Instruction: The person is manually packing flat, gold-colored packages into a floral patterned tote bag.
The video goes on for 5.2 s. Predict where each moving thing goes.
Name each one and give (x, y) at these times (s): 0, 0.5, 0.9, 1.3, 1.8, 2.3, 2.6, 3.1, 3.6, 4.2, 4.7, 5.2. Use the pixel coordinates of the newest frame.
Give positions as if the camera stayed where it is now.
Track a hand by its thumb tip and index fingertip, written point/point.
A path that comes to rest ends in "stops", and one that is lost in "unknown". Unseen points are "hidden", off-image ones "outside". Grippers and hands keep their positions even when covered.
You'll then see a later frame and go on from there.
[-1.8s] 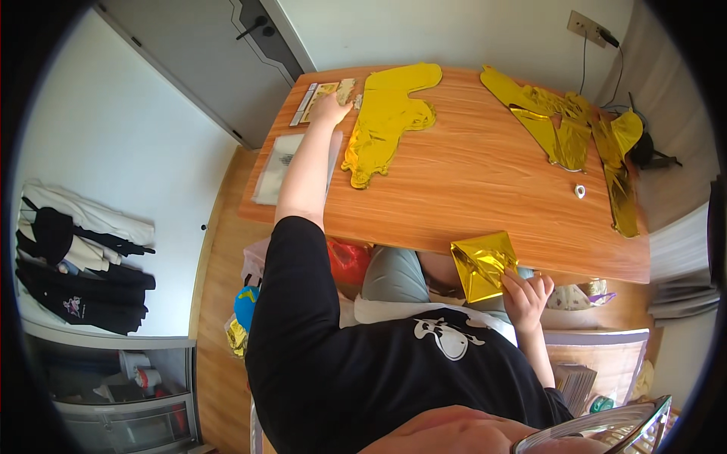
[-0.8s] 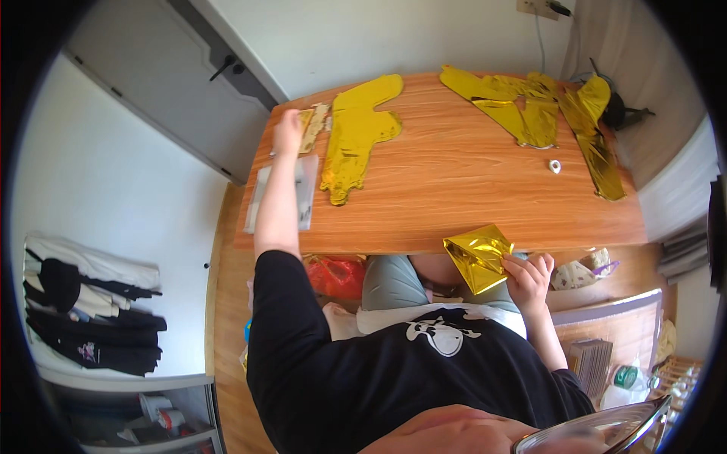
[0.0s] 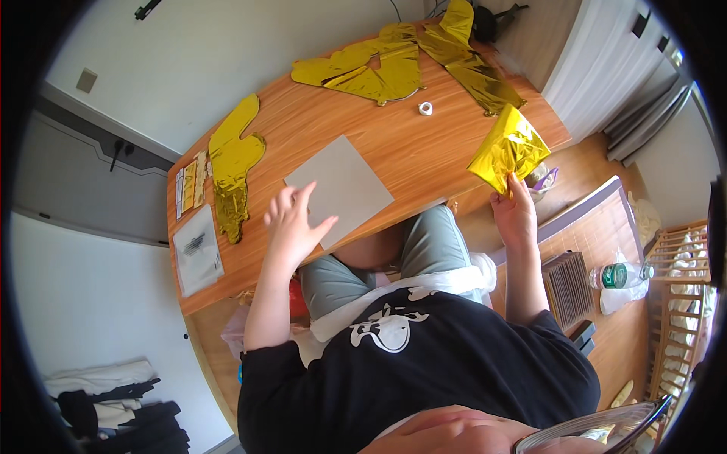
folded gold foil balloon: (508, 150) (500, 171) (391, 167) (342, 180) (336, 191) (342, 200) (340, 201) (344, 201) (344, 200) (336, 204) stops
gray-backed printed card: (340, 190) (336, 188) (336, 191) (330, 194) (330, 206) stops
small white ribbon roll: (426, 109) (419, 112) (341, 185) hidden hidden hidden hidden hidden hidden hidden hidden hidden
left hand: (332, 219)/(316, 188) (420, 113)/(413, 114) (335, 203)/(324, 177) (322, 221)/(300, 191) (330, 206)/(304, 176) (339, 214)/(318, 181) (343, 222)/(329, 179) unknown
right hand: (513, 177)/(510, 168) (513, 192)/(510, 179) (416, 173)/(415, 162) (361, 183)/(365, 158) (352, 195)/(352, 162) (355, 202)/(331, 178) (349, 209)/(333, 178) (371, 226)/(339, 178) (380, 224)/(340, 166) (324, 224)/(324, 175) (325, 231)/(327, 180) unknown

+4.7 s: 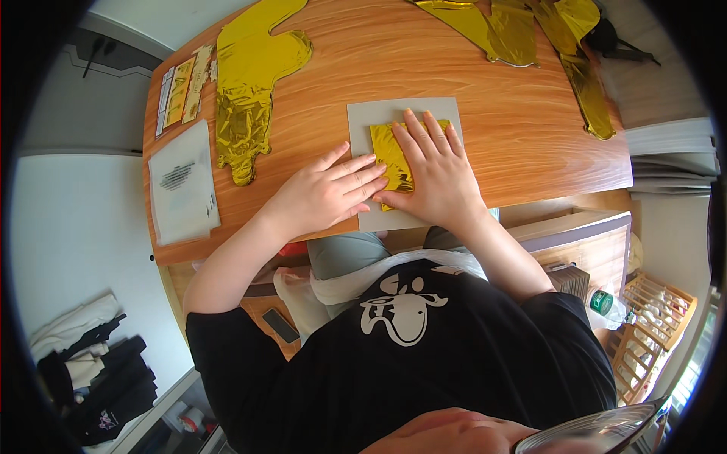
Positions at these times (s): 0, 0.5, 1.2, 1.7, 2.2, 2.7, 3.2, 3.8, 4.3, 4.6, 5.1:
folded gold foil balloon: (407, 162) (408, 160) (407, 157) (408, 155) (411, 148) (411, 150) (408, 158) (427, 141) (427, 135) (428, 147) (428, 169)
gray-backed printed card: (407, 162) (406, 161) (406, 161) (406, 161) (406, 161) (406, 161) (406, 161) (421, 147) (425, 141) (427, 153) (428, 174)
clear plastic sleeve: (183, 183) (183, 183) (183, 183) (183, 183) (188, 172) (174, 175) (273, 174) (286, 190) (324, 188) (326, 186) (331, 186)
left hand: (366, 209)/(381, 180) (392, 171)/(400, 130) (382, 197)/(393, 132) (303, 165)/(296, 127) (182, 192)/(177, 182) (140, 193)/(140, 186) (280, 194)/(244, 161) (344, 202)/(339, 163) (381, 185)/(380, 144) (374, 173)/(373, 135) (384, 170)/(382, 136)

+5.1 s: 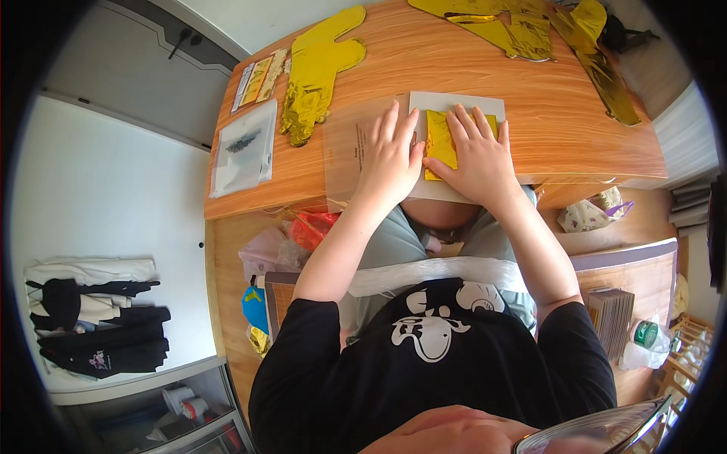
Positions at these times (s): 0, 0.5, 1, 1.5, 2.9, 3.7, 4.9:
folded gold foil balloon: (458, 145) (459, 143) (440, 138) (427, 139) (398, 156) (364, 164) (395, 175)
gray-backed printed card: (457, 148) (453, 144) (436, 140) (421, 141) (393, 159) (360, 167) (400, 176)
clear plastic sleeve: (371, 154) (369, 152) (368, 145) (367, 149) (378, 160) (363, 166) (402, 179)
left hand: (418, 144)/(415, 111) (416, 142)/(408, 108) (407, 136)/(404, 103) (397, 148)/(384, 104) (399, 174)/(392, 128) (390, 176)/(386, 131) (420, 214)/(436, 172)
right hand: (430, 159)/(457, 111) (443, 145)/(456, 109) (423, 143)/(434, 106) (410, 141)/(418, 108) (422, 167)/(419, 123) (405, 182)/(401, 144) (422, 218)/(412, 221)

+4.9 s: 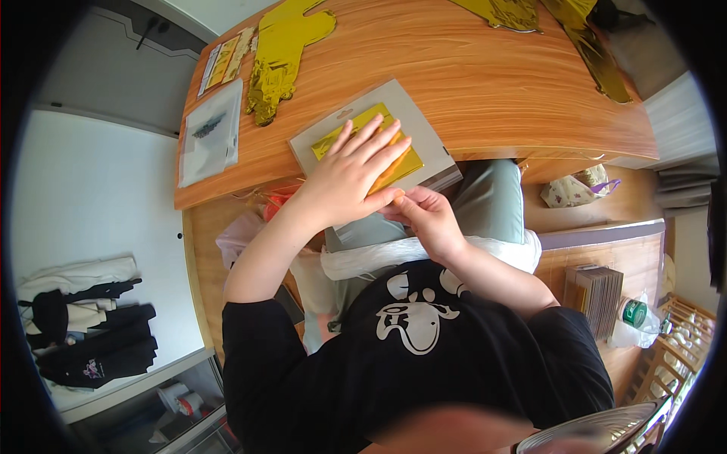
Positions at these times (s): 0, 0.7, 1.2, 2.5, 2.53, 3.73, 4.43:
folded gold foil balloon: (368, 150) (394, 170) (425, 209) (428, 212) (428, 211) (441, 145) (404, 107)
gray-backed printed card: (373, 151) (395, 169) (418, 206) (420, 208) (421, 207) (437, 145) (407, 107)
clear plastic sleeve: (375, 154) (398, 171) (421, 207) (424, 209) (425, 208) (440, 149) (408, 111)
left hand: (396, 192)/(412, 145) (342, 139)/(347, 129) (355, 186)/(364, 189) (361, 193)/(369, 191) (361, 193)/(370, 191) (383, 125)/(377, 90) (442, 135)/(428, 83)
right hand: (399, 196)/(388, 198) (439, 194)/(427, 198) (479, 210)/(465, 209) (481, 210)/(470, 208) (481, 209)/(471, 208) (490, 176)/(480, 179) (576, 124)/(572, 116)

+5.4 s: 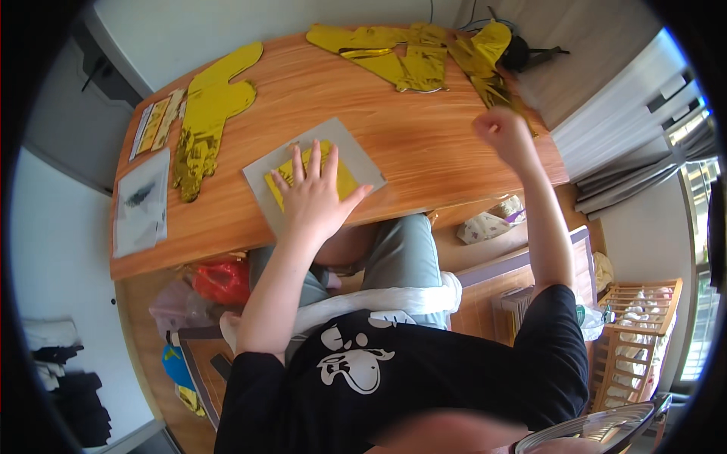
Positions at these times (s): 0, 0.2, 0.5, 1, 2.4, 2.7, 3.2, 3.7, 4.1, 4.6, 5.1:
folded gold foil balloon: (311, 182) (318, 179) (322, 178) (331, 177) (325, 182) stops
thin translucent straw: hidden (405, 195) (393, 172) (388, 169) hidden hidden hidden hidden hidden hidden hidden
left hand: (367, 190)/(332, 146) (373, 176)/(331, 142) (378, 174)/(333, 141) (348, 160)/(323, 134) (339, 182)/(324, 148) (340, 180)/(324, 148) (341, 181)/(334, 149) (341, 182)/(331, 149) (341, 184)/(337, 145) (341, 187)/(338, 150) (340, 186)/(332, 143)
right hand: (482, 128)/(483, 126) (437, 198)/(438, 193) (418, 183)/(423, 182) (385, 182)/(387, 174) (361, 198)/(361, 176) (358, 196)/(368, 169) (362, 200)/(381, 168) (362, 206)/(379, 177) (360, 211)/(378, 182) (367, 206)/(376, 180) (338, 255)/(331, 221)

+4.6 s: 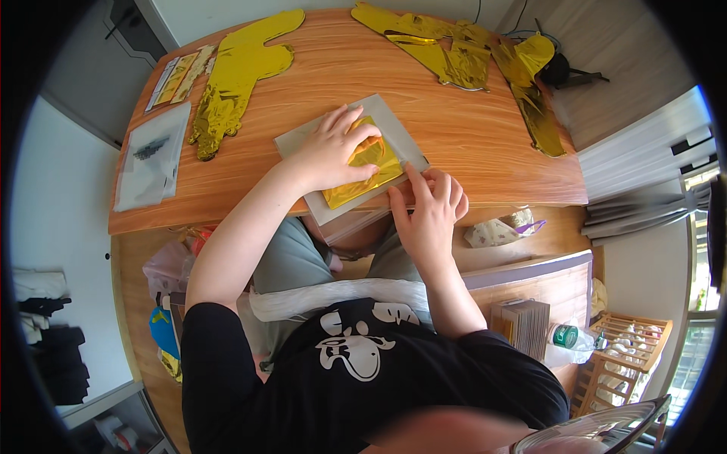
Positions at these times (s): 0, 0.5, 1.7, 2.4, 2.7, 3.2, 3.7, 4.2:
left hand: (371, 168)/(374, 130) (370, 167)/(368, 122) (349, 110)/(354, 90) (370, 146)/(377, 122) (374, 162)/(377, 121) (372, 172)/(375, 120) (377, 173)/(374, 120) (379, 174)/(376, 119)
right hand: (396, 192)/(410, 167) (359, 238)/(358, 201) unknown

